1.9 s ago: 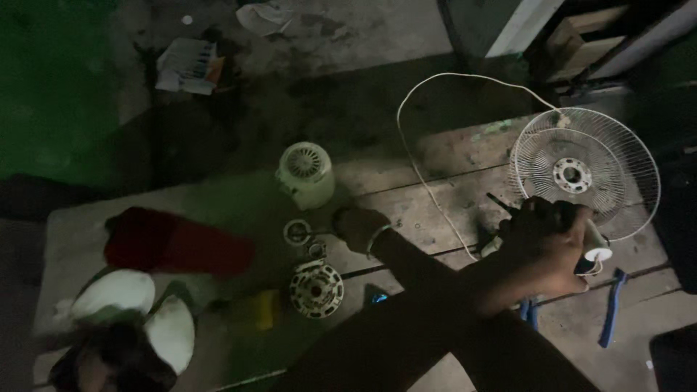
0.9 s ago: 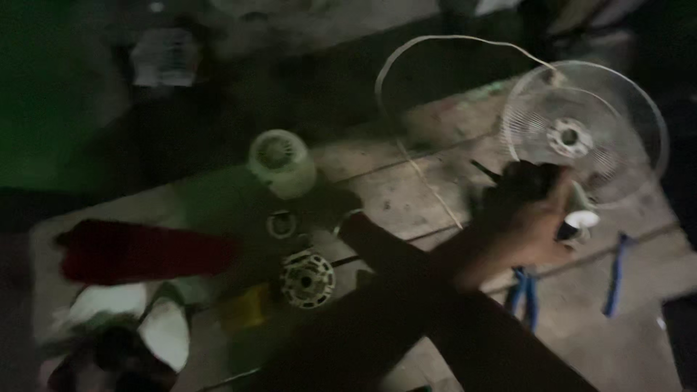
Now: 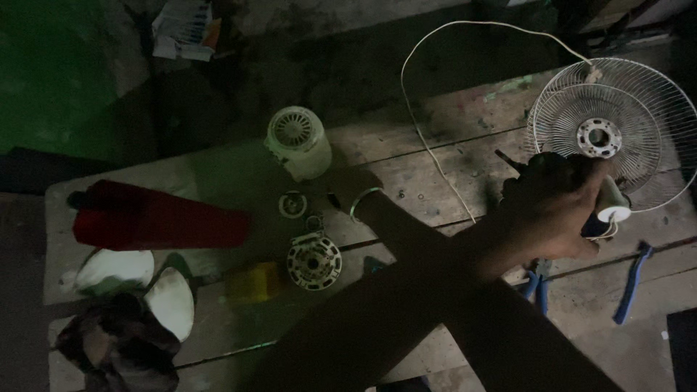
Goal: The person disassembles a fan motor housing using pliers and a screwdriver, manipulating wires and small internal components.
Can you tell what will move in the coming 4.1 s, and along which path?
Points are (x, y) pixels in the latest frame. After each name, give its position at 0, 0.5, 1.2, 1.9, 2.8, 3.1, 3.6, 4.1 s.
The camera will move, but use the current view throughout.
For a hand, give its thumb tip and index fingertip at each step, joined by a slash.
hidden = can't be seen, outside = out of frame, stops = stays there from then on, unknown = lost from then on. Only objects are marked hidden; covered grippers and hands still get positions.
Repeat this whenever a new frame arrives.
black fan motor assembly with white capacitor and wires: (560, 181) (560, 178) (582, 213) (585, 220) (617, 234) (608, 231) (619, 234) (602, 217)
green-handled screwdriver: hidden hidden (528, 317) (612, 322) (625, 283) (621, 282) (628, 286) (610, 296)
left hand: (593, 254)/(608, 171) (590, 252)/(610, 162) (605, 232)/(606, 173) (610, 231)/(591, 169) (644, 240)/(627, 193) (635, 236)/(612, 198) (647, 242)/(619, 213) (630, 231)/(600, 207)
right hand: (338, 196)/(334, 189) (341, 199)/(340, 193) (518, 314)/(514, 312) (591, 309)/(579, 311) (609, 264)/(607, 259) (607, 260)/(606, 260) (614, 265)/(610, 258) (584, 285)/(580, 281)

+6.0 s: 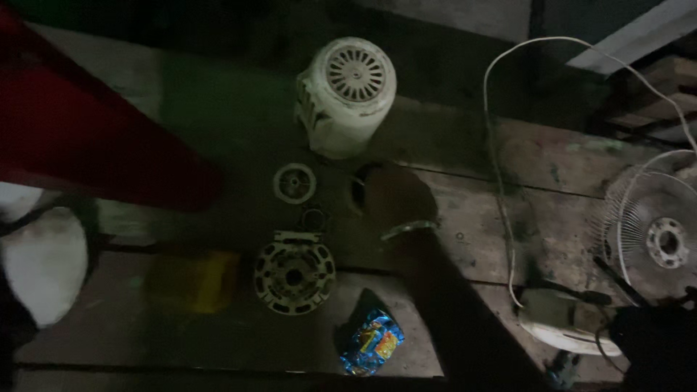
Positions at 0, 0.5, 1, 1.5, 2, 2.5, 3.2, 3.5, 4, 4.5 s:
black fan motor assembly with white capacitor and wires: hidden hidden (688, 307) outside outside outside outside outside outside outside
green-handled screwdriver: hidden hidden hidden (484, 342) outside outside outside outside outside outside
right hand: (369, 188)/(377, 185) (363, 180)/(370, 175) (363, 180)/(363, 154) (461, 343)/(464, 324) outside outside outside outside outside outside

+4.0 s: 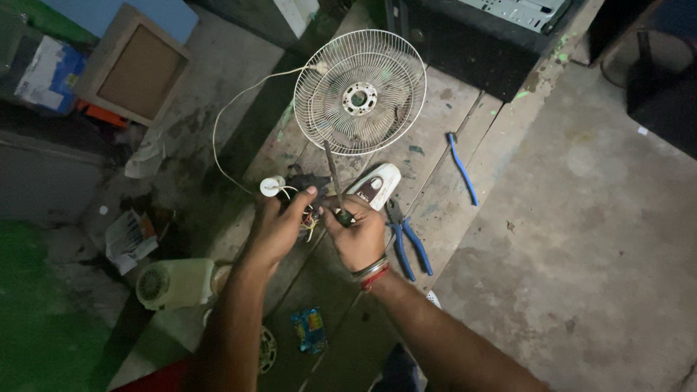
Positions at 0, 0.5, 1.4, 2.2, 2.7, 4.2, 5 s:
green-handled screwdriver: (342, 208) (349, 210) (345, 210) (399, 225) (374, 205) (356, 179) (359, 190)
left hand: (310, 190)/(309, 190) (307, 193)/(312, 192) (304, 196)/(305, 185) (294, 198)/(293, 184) (301, 198)/(296, 182) (300, 199)/(300, 187) (305, 200)/(302, 185)
right hand: (325, 213)/(325, 206) (326, 218)/(321, 205) (323, 217)/(319, 208) (417, 238)/(406, 220) (393, 217)/(384, 204) (362, 168)/(371, 147) (370, 180)/(384, 167)

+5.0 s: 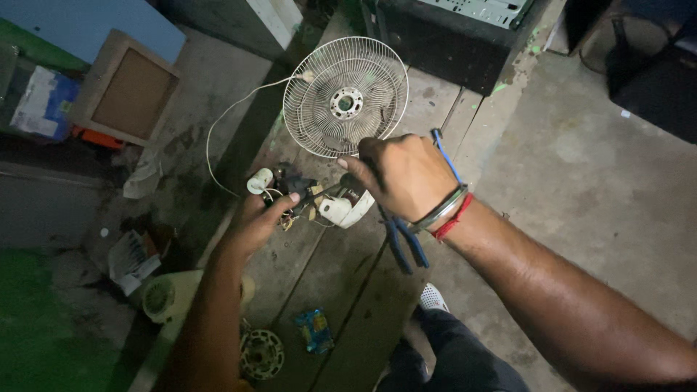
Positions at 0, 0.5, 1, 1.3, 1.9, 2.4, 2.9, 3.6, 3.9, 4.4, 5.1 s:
left hand: (296, 199)/(292, 185) (298, 197)/(297, 188) (306, 196)/(301, 183) (303, 194)/(296, 182) (304, 192)/(284, 170) (306, 191)/(295, 173) (307, 191)/(281, 167) (311, 189)/(280, 165) (312, 191)/(278, 166) (306, 192)/(299, 182) (301, 194)/(283, 176)
right hand: (353, 173)/(367, 160) (361, 182)/(372, 159) (357, 184)/(366, 159) (357, 175)/(366, 150) (373, 178)/(367, 167) (358, 183)/(361, 172) (362, 184)/(362, 167) (362, 168)/(376, 170) (369, 188)/(366, 175) (357, 179)/(361, 164) (347, 171)/(359, 168)

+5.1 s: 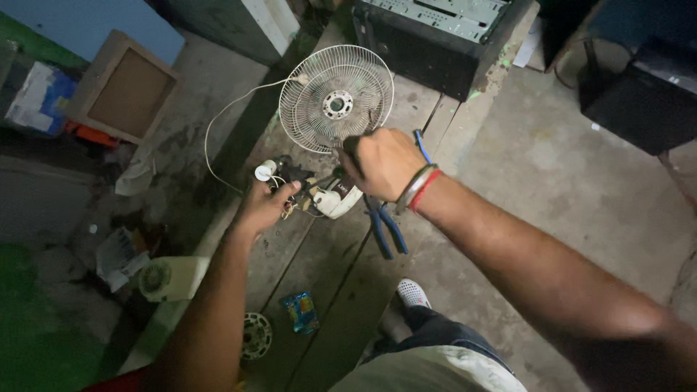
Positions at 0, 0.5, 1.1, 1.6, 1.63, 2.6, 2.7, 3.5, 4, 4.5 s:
green-handled screwdriver: (339, 173) (332, 182) (334, 190) (341, 189) (342, 189) (341, 174) (339, 173) (336, 179) stops
left hand: (298, 185)/(282, 169) (301, 181)/(272, 161) (309, 184)/(270, 158) (309, 186)/(274, 159) (309, 186)/(274, 159) (286, 187)/(274, 173) (287, 188)/(278, 175) (292, 186)/(279, 173) (300, 186)/(288, 173) (299, 182)/(263, 158)
right hand: (342, 159)/(353, 158) (360, 199)/(376, 193) (360, 209)/(373, 202) (356, 193)/(337, 178) (357, 193)/(344, 181) (374, 190)/(364, 176) (369, 190)/(359, 175) (362, 196)/(368, 184) (347, 192)/(364, 187) (354, 190)/(345, 181)

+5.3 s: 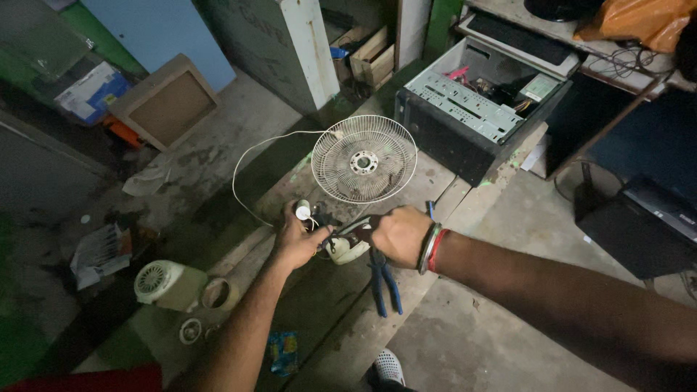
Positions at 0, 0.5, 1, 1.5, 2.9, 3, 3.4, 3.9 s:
green-handled screwdriver: (362, 233) (363, 232) (368, 235) (416, 243) (387, 244) stops
left hand: (330, 229)/(301, 201) (332, 229)/(300, 200) (332, 228)/(299, 198) (330, 230)/(299, 202) (309, 211)/(299, 196) (308, 210)/(303, 197) (318, 220)/(312, 195) (315, 211)/(311, 194)
right hand: (382, 251)/(391, 245) (387, 252)/(392, 243) (380, 244)/(373, 235) (416, 251)/(416, 242) (325, 213)/(326, 217) (325, 212)/(328, 216) (327, 213)/(335, 206) (324, 213)/(330, 209)

